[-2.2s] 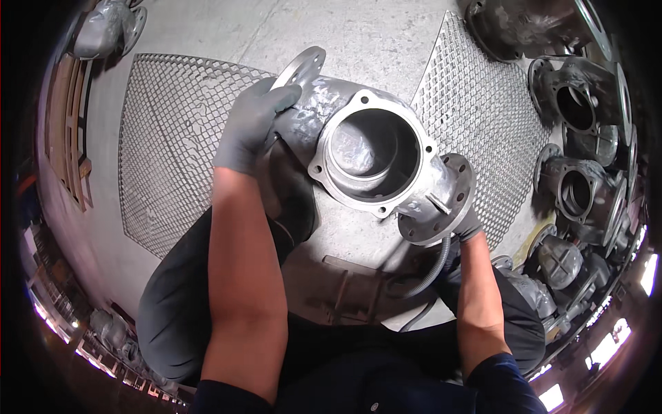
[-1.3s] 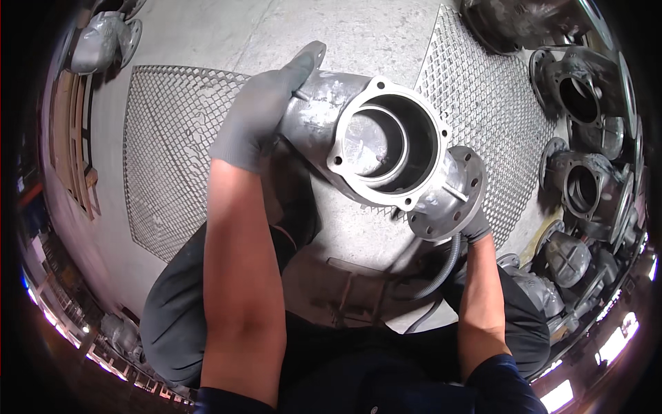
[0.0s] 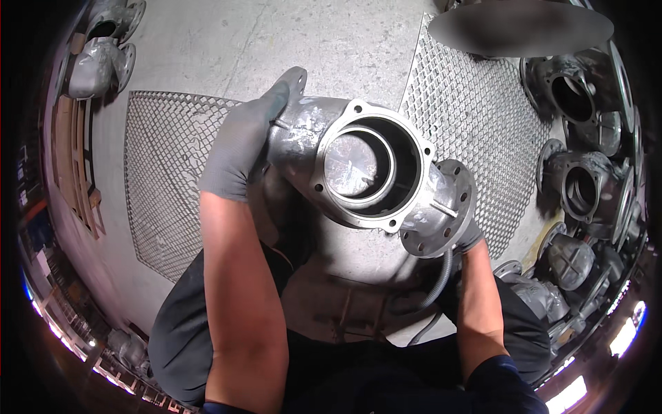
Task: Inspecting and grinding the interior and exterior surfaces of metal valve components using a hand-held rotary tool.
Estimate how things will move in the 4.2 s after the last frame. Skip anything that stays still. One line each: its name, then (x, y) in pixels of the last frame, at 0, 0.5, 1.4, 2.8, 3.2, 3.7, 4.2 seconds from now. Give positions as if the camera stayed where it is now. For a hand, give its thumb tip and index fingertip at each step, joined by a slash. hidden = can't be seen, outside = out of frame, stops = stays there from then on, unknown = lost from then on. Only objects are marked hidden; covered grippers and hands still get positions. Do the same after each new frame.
flanged metal valve body: (364, 164) (357, 172) (361, 176) (355, 184) (355, 186) (356, 185) (366, 181)
rotary grinder with ribbed hose: (453, 243) (517, 226) (385, 181) (383, 190) (386, 189) (385, 190) (370, 188)
left hand: (284, 87)/(297, 83) (274, 101)/(291, 99) (285, 133)/(293, 148) (283, 152)/(291, 166) (287, 153)/(292, 171) (286, 152)/(291, 167) (269, 156)/(281, 166)
right hand: (432, 219)/(429, 196) (513, 248)/(508, 240) (388, 208)/(390, 201) (375, 197)/(381, 196) (379, 196)/(385, 195) (379, 196)/(386, 195) (365, 197)/(366, 195)

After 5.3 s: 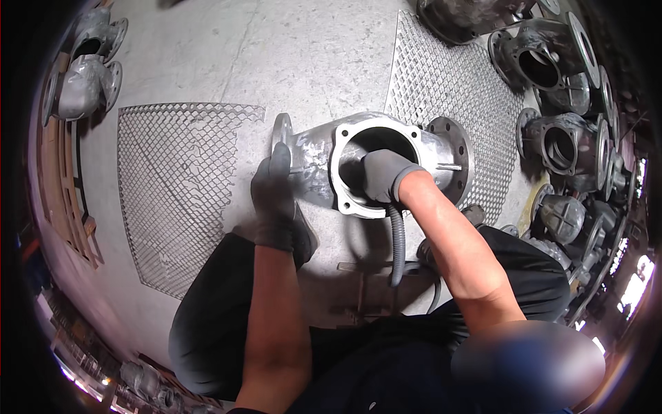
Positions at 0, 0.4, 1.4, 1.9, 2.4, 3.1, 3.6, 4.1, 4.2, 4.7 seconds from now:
flanged metal valve body: (367, 166) (368, 165) (368, 166) (367, 166) (366, 165) (375, 171) (373, 201) (417, 204) (427, 207) (433, 205)
rotary grinder with ribbed hose: (370, 174) (370, 175) (368, 174) (364, 171) (472, 195) (466, 186) (442, 165) (491, 179) (496, 185) (451, 175)
left hand: (288, 153)/(286, 162) (296, 164)/(286, 160) (278, 148)/(290, 160) (295, 155)/(286, 159) (284, 153)/(286, 152) (305, 150)/(309, 166) (352, 226)/(324, 230) (404, 191)/(347, 153) (421, 195)/(359, 148) (426, 198)/(383, 163)
right hand: (370, 184)/(375, 185) (369, 188)/(375, 186) (365, 183)/(370, 182) (375, 184)/(375, 181) (489, 217)/(480, 197) (461, 163)/(450, 159) (443, 168)/(433, 168) (493, 199)/(489, 179) (500, 207)/(498, 181) (455, 197)/(444, 185)

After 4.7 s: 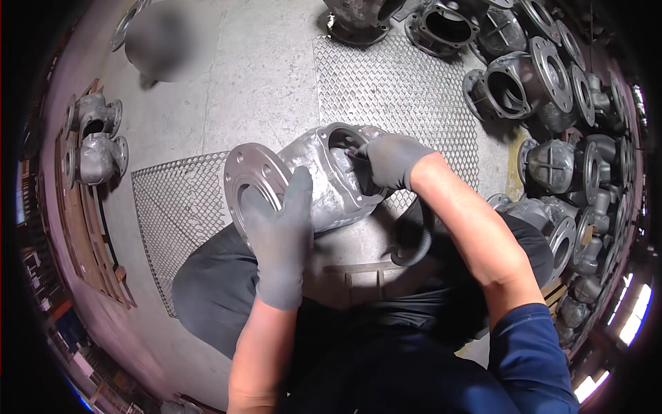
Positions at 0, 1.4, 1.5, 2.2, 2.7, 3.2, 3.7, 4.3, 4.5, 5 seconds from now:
rotary grinder with ribbed hose: (370, 157) (366, 159) (366, 157) (388, 178) (371, 178) (372, 179) (394, 181) (422, 184) (416, 185) (392, 175)
left hand: (298, 175)/(266, 162) (293, 185)/(265, 163) (293, 185)/(262, 162) (283, 209)/(278, 192) (303, 215)/(294, 199) (302, 213)/(293, 199) (300, 218)/(289, 208) (333, 209)/(307, 214) (347, 211)/(326, 220) (350, 217)/(338, 214)
right hand: (378, 175)/(370, 169) (380, 177)/(377, 168) (380, 178)/(378, 170) (412, 183)/(394, 179) (391, 185)/(381, 186) (386, 187)/(381, 186) (420, 186)/(391, 179) (443, 195)/(422, 181) (436, 192)/(415, 179) (408, 190)/(409, 183)

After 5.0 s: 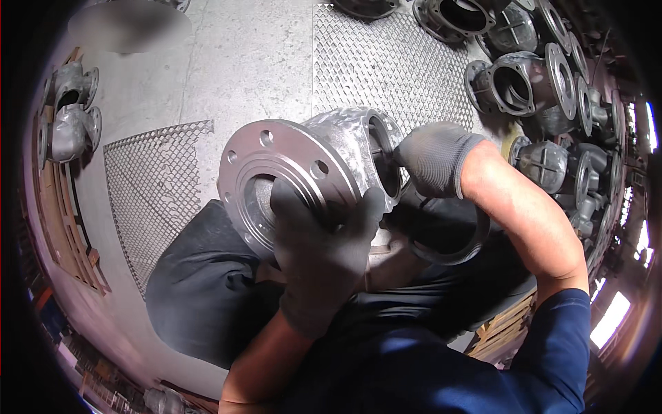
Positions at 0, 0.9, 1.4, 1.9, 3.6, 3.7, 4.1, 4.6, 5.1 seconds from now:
flanged metal valve body: (323, 166) (324, 175) (328, 198) (332, 209) (341, 209) (340, 209) (335, 216) stops
rotary grinder with ribbed hose: (399, 157) (433, 182) (406, 220) (394, 231) (395, 226) (393, 230) (396, 241) (402, 227) (399, 217)
left hand: (359, 203)/(346, 198) (328, 237)/(300, 209) (363, 285)/(342, 261) (375, 321)/(358, 315) (369, 321)/(355, 307) (370, 322)/(356, 308) (373, 322)/(362, 302) (369, 327)/(351, 298) (358, 327)/(341, 297)
right hand: (416, 176)/(415, 168) (450, 198)/(436, 169) (427, 238)/(419, 228) (402, 254)/(409, 250) (399, 248)/(387, 237) (398, 249)/(386, 240) (406, 256)/(399, 251) (411, 247)/(400, 240) (432, 236)/(409, 216)

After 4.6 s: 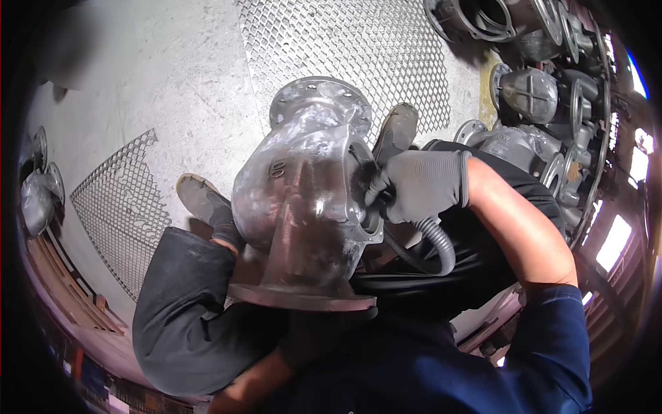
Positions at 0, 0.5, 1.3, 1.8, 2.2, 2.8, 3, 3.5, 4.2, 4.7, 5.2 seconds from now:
rotary grinder with ribbed hose: (381, 194) (375, 183) (365, 175) (367, 193) (367, 190) (370, 193) (366, 191) (365, 193) (365, 194) (367, 198) (367, 205)
left hand: (369, 309)/(343, 281) (357, 310)/(331, 282) (351, 309)/(328, 279) (354, 309)/(329, 278) (349, 307)/(328, 278) (345, 305)/(328, 278) (343, 309)/(328, 278) (348, 310)/(328, 281) (350, 313)/(328, 282) (349, 314)/(327, 283) (355, 311)/(331, 277)
right hand: (396, 216)/(382, 207) (417, 200)/(386, 179) (347, 186)/(323, 172) (346, 165)/(325, 156) (349, 168)/(327, 164) (363, 174)/(352, 172) (345, 168)/(328, 171) (359, 191)/(342, 191) (368, 202)/(351, 195) (378, 201)/(359, 191) (379, 195)/(360, 183)

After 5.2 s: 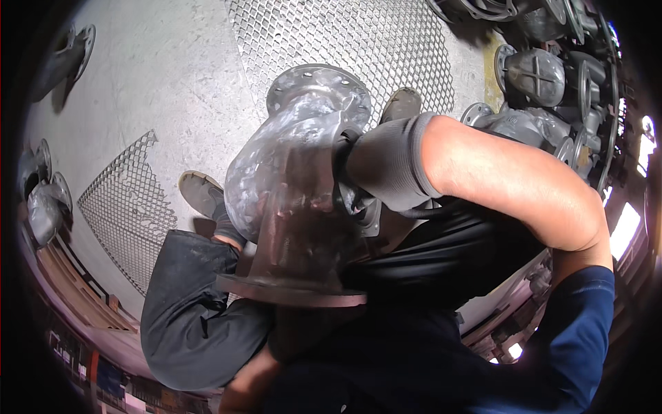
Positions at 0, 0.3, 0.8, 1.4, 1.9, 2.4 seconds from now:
flanged metal valve body: (300, 184) (301, 183) (304, 179) (298, 178) (293, 187) (267, 155)
rotary grinder with ribbed hose: (367, 195) (388, 145) (401, 136) (360, 158) (390, 157) (416, 115)
left hand: (359, 303)/(334, 269) (364, 298)/(336, 256) (366, 285)/(351, 275) (357, 279)/(353, 272) (356, 274)/(347, 255) (238, 155)/(234, 156)
right hand: (379, 183)/(360, 172) (421, 148)/(392, 141) (426, 144)/(418, 131) (374, 189)/(368, 177) (421, 166)/(400, 147) (424, 147)/(418, 106)

